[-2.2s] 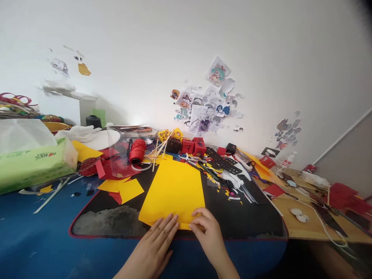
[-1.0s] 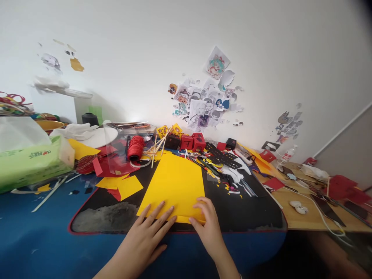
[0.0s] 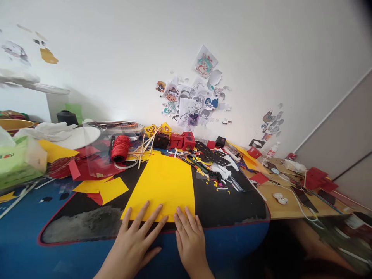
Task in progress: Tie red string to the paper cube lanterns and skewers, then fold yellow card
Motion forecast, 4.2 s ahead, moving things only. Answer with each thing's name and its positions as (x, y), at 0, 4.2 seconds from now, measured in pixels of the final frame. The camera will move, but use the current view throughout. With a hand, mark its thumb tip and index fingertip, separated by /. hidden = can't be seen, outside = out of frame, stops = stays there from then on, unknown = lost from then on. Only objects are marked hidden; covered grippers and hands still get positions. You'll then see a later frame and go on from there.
large yellow card sheet: (163, 189) (164, 220)
left hand: (165, 248)/(170, 219) (146, 226)/(142, 238)
right hand: (179, 231)/(175, 214) (191, 257)/(186, 238)

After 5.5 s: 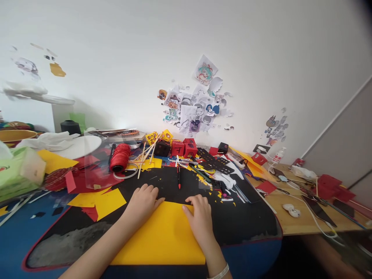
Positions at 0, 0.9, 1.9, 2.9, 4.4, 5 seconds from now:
large yellow card sheet: (163, 234) (168, 226) (172, 217) (172, 207) (168, 208) (169, 210)
left hand: (161, 197)/(155, 199) (146, 194)/(146, 195) (147, 191)/(143, 194) (153, 189)/(151, 193) (203, 249)/(195, 217) (182, 252)/(172, 220)
right hand: (187, 206)/(186, 204) (200, 200)/(202, 210) (204, 186)/(207, 193) (192, 184)/(194, 188) (191, 186)/(191, 186) (190, 186)/(191, 186)

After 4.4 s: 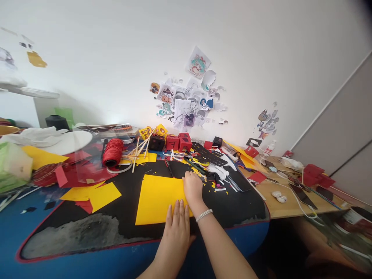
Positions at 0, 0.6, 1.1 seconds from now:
large yellow card sheet: (163, 199) (164, 201) (170, 198)
left hand: (197, 234)/(189, 206) (177, 237)/(167, 210) (163, 192)/(156, 193)

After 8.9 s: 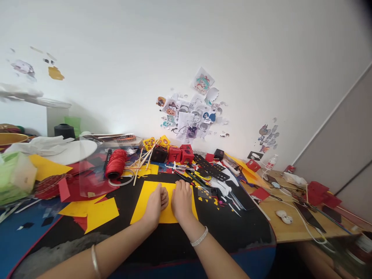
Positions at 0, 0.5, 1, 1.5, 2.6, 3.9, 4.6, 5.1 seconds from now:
large yellow card sheet: (166, 202) (168, 202) (168, 201) (167, 198) (167, 202) (166, 195) (171, 217) (163, 222)
left hand: (166, 182)/(163, 198) (155, 181)/(149, 200) (153, 183)/(147, 204) (170, 198)/(160, 216) (153, 197)/(144, 214) (136, 222)/(137, 243) (143, 256)/(163, 245) unknown
right hand: (177, 188)/(175, 185) (180, 197)/(187, 204) (186, 202)/(194, 210) (172, 204)/(179, 211) (189, 203)/(196, 208) (191, 184)/(189, 184) (186, 209)/(183, 198) (169, 207)/(164, 196)

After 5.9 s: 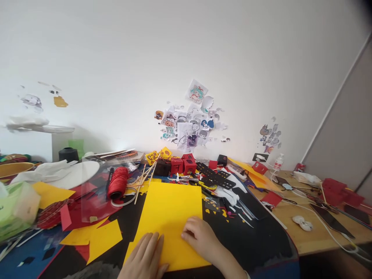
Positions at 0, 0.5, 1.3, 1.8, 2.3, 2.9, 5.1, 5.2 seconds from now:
left hand: (167, 261)/(165, 239) (164, 251)/(168, 239) (170, 252)/(169, 237) outside/(174, 237) outside/(176, 241) outside/(174, 241) (142, 269)/(148, 237) (165, 267)/(167, 233)
right hand: (184, 235)/(185, 240) (185, 244)/(188, 239) (185, 240)/(188, 234) (188, 229)/(189, 230) (187, 228)/(187, 229) (182, 223)/(177, 215) (204, 221)/(195, 216) (202, 221)/(194, 215)

